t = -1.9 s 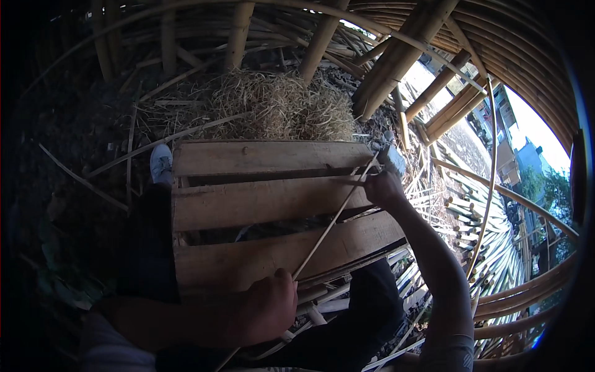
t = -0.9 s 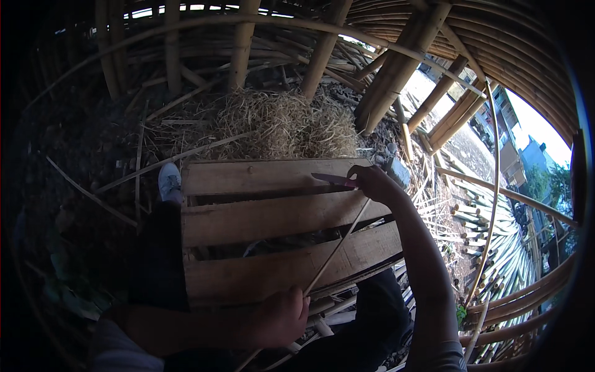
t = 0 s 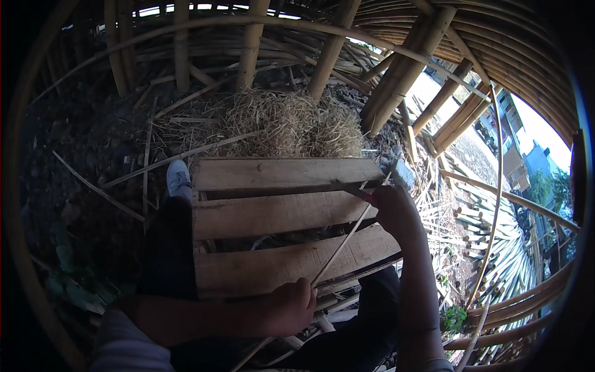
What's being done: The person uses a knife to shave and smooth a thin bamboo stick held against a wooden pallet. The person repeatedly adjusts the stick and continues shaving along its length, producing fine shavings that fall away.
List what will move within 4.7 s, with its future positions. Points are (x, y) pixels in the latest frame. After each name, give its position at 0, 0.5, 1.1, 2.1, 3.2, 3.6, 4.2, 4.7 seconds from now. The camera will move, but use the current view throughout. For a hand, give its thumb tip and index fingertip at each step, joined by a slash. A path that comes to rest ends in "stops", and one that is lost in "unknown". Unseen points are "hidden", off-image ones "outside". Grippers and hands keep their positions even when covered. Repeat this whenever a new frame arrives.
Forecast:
thin bamboo stick: (332, 259) (328, 252) (330, 246) (338, 242) (330, 249) stops
knife with pink handle: (363, 195) (394, 198) (394, 196) (395, 206) (373, 211) (361, 220) (370, 217) (344, 231)
left hand: (318, 292)/(302, 300) (319, 277)/(307, 296) (315, 273)/(309, 283) (305, 280)/(298, 277) (293, 278)/(277, 290) (294, 283)/(278, 290) (293, 281)/(278, 295) (295, 280)/(279, 290)
right hand: (376, 204)/(374, 202) (386, 201)/(391, 215) (366, 204)/(367, 212) (364, 208)/(374, 211) (375, 213)/(376, 228) (368, 219)/(373, 236) (373, 218)/(374, 237) (351, 232)/(358, 250)

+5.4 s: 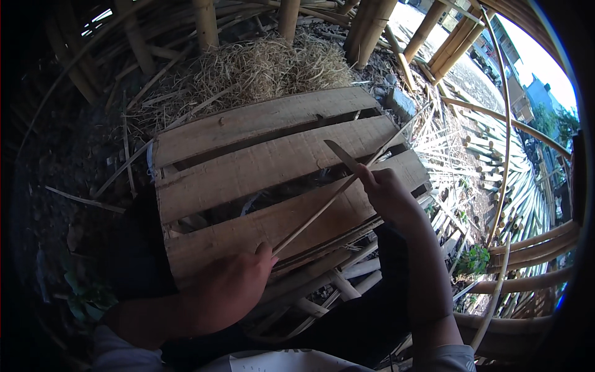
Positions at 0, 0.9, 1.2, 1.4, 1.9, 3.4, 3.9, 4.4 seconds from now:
thin bamboo stick: (313, 218) (314, 210) (315, 211) (312, 208) (301, 182) (310, 198) (318, 194) (314, 188)
knife with pink handle: (352, 165) (325, 182) (332, 174) (364, 159) (360, 143) (348, 132) (369, 137) (348, 143)
left hand: (274, 262)/(256, 267) (279, 245)/(266, 265) (279, 244)/(273, 271) (280, 241)/(275, 262) (270, 225)/(269, 228) (276, 227)/(269, 263) (282, 222)/(278, 255) (278, 222)/(268, 246)
right hand: (363, 161)/(374, 190) (335, 185)/(350, 211) (348, 174)/(360, 199) (372, 170)/(383, 197) (356, 155)/(357, 187) (355, 137)/(360, 159) (371, 135)/(382, 164) (355, 146)/(360, 173)

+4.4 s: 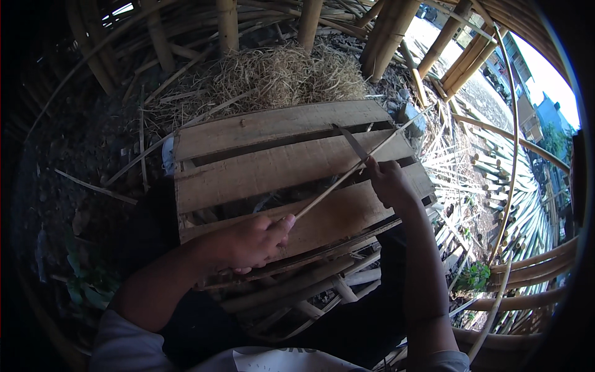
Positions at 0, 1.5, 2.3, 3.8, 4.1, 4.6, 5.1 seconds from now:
knife with pink handle: (362, 153) (361, 157) (357, 160) (368, 152) (370, 149) (373, 143) (365, 148)
left hand: (293, 220)/(280, 244) (293, 211)/(284, 243) (287, 213)/(281, 241) (279, 207)/(268, 241) stops
right hand: (368, 157)/(371, 183) (368, 162)/(372, 185) (362, 162)/(368, 186) (371, 154)/(374, 184) (374, 147)/(378, 176) (375, 141)/(377, 170) (368, 148)/(372, 178)

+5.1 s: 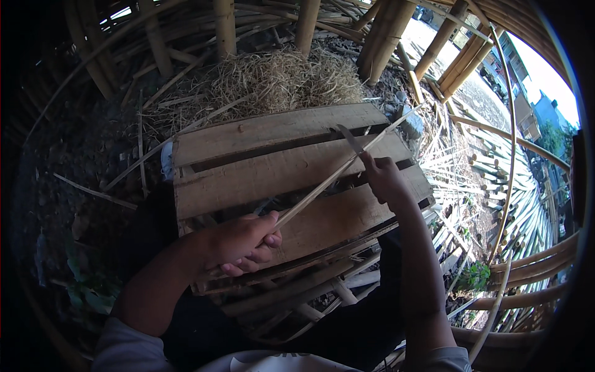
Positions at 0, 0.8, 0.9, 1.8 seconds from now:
knife with pink handle: (360, 152) (355, 151) (344, 161) (316, 178)
right hand: (363, 151)/(367, 181) (360, 151)/(362, 178) (348, 164)/(352, 187) (324, 184)/(333, 201)

